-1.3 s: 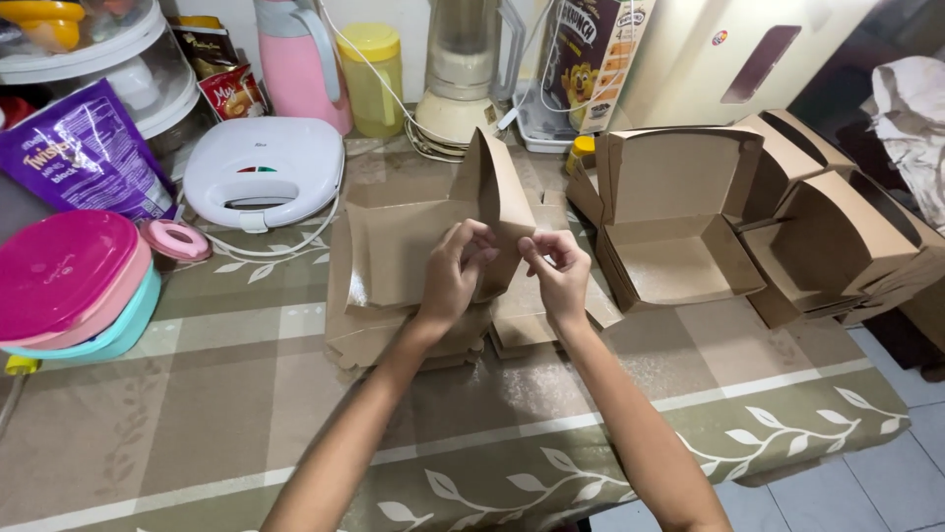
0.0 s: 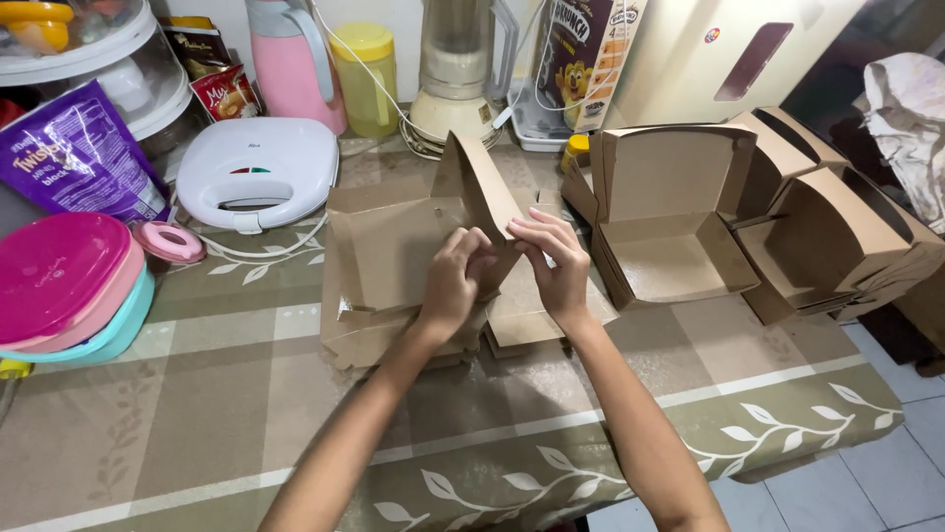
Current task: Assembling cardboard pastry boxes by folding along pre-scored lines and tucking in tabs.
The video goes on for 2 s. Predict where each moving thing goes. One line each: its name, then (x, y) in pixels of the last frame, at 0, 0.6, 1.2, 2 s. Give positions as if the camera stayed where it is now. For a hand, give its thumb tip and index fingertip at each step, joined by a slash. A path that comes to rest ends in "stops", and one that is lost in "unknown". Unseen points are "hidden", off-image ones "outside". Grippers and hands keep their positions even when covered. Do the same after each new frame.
partly folded brown cardboard pastry box: (450, 239) (448, 235) (447, 221) (446, 222)
left hand: (496, 256)/(491, 251) (491, 262)/(485, 261) (485, 239)/(478, 239) (475, 236)/(466, 246)
right hand: (514, 241)/(510, 226) (528, 234)/(536, 210) (494, 253)/(504, 251) (508, 245)/(511, 248)

